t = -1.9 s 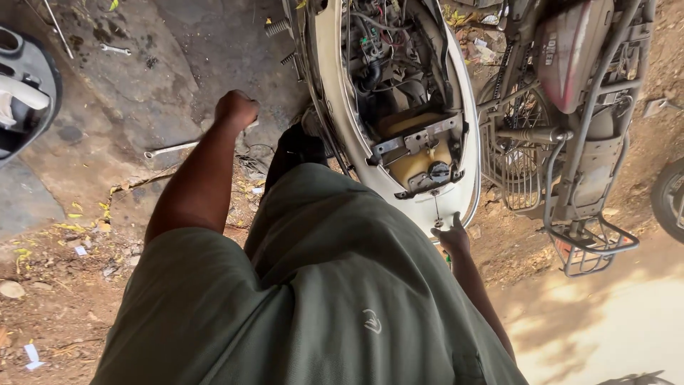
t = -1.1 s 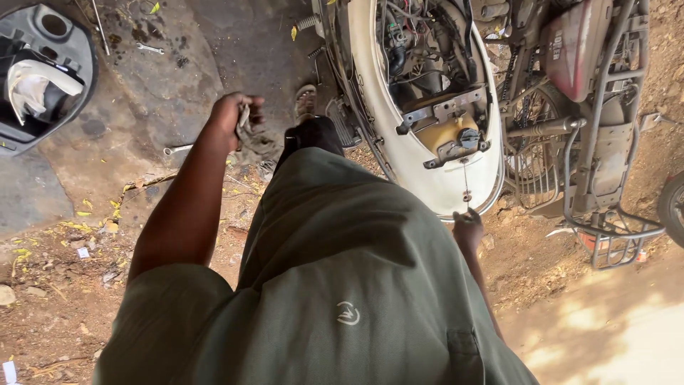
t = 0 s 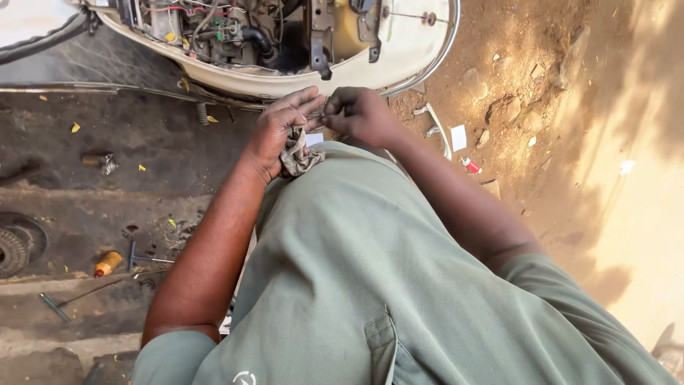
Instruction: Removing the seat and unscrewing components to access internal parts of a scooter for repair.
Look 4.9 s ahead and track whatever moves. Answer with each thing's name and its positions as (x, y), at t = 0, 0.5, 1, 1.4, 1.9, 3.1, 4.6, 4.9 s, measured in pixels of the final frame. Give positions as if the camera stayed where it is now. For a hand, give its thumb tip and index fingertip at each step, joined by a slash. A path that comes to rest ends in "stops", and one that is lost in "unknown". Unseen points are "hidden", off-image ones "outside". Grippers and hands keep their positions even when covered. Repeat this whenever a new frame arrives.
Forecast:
dirty grey rag: (299, 156) (302, 157) (305, 191) (312, 136) (361, 80) (393, 73) hidden hidden
green-handled screwdriver: (397, 105) (469, 73) (466, 57) (480, 57) hidden (496, 28) hidden (487, 9)
left hand: (297, 116)/(314, 92) (290, 129)/(294, 118) (297, 165)/(296, 161) (306, 108)/(308, 104) (397, 51)/(393, 48) (439, 23)/(433, 30) (434, 28)/(424, 27) (432, 24)/(426, 25)
right hand: (329, 121)/(331, 116) (452, 34)/(450, 34) (429, 25)/(426, 22) (434, 26)/(433, 23) (436, 24)/(435, 22) (435, 21)/(434, 20) (430, 22)/(434, 21) (436, 21)/(435, 21)

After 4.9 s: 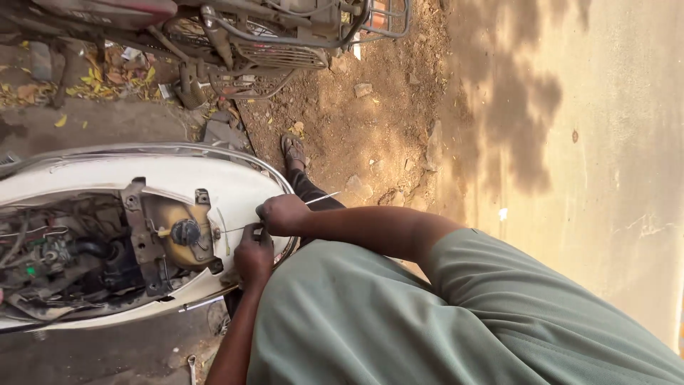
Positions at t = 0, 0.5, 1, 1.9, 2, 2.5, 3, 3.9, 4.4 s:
green-handled screwdriver: (315, 201) (316, 197) (317, 197) (315, 200) (314, 200) (313, 198) (313, 200) (271, 220) (271, 221)
right hand: (269, 223)/(269, 218) (273, 223)/(274, 218) (272, 224)/(273, 218) (267, 222)/(268, 213) (268, 224)/(269, 216) (267, 225)/(270, 219) (263, 226)/(266, 220) (281, 222)/(285, 215) (281, 223)/(286, 217)

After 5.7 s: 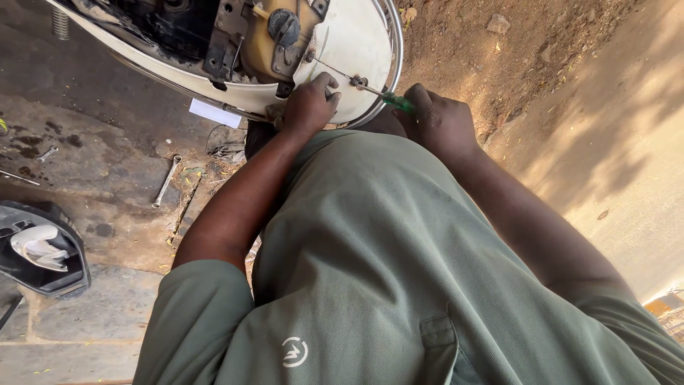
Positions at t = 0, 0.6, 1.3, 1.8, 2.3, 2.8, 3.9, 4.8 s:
dirty grey rag: (277, 113) (230, 136) (184, 157) (157, 152) (163, 133) (162, 120) (173, 147) (197, 179)
green-handled screwdriver: (390, 98) (390, 97) (399, 106) (397, 113) (388, 107) (390, 105) (390, 101) (388, 86)
left hand: (339, 95)/(332, 86) (198, 121)/(193, 125) (178, 117)/(176, 128) (151, 106)/(147, 116) (162, 98)/(162, 110) (164, 96)/(164, 112) (168, 103)/(167, 118) (185, 144)/(186, 148)
right hand: (394, 112)/(412, 100) (392, 100)/(412, 91) (393, 106)/(414, 91) (392, 116)/(407, 108) (384, 109)/(403, 103) (387, 107)/(400, 101) (387, 99)/(405, 95) (398, 98)/(402, 94)

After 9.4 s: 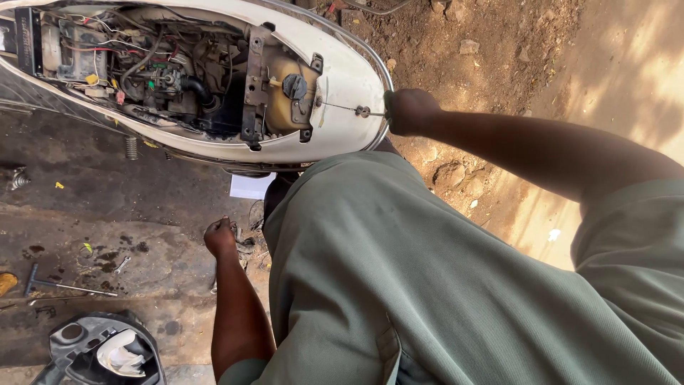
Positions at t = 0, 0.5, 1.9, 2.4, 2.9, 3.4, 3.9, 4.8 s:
dirty grey rag: (244, 246) (245, 243) (235, 230) (238, 226) (233, 228) (217, 219) (217, 215) (228, 216)
left hand: (225, 217)/(228, 220) (229, 214)/(231, 218) (222, 202)/(223, 207) (224, 197)/(227, 202) (219, 197)/(221, 205) (207, 185)/(205, 194) (206, 181)/(206, 191) (214, 184)/(219, 199)
right hand: (384, 116)/(397, 119) (385, 119)/(392, 120) (399, 118)/(399, 117) (395, 129)/(398, 114) (390, 129)/(384, 117) (389, 121)/(394, 113) (383, 120)/(391, 114) (377, 114)/(386, 120)

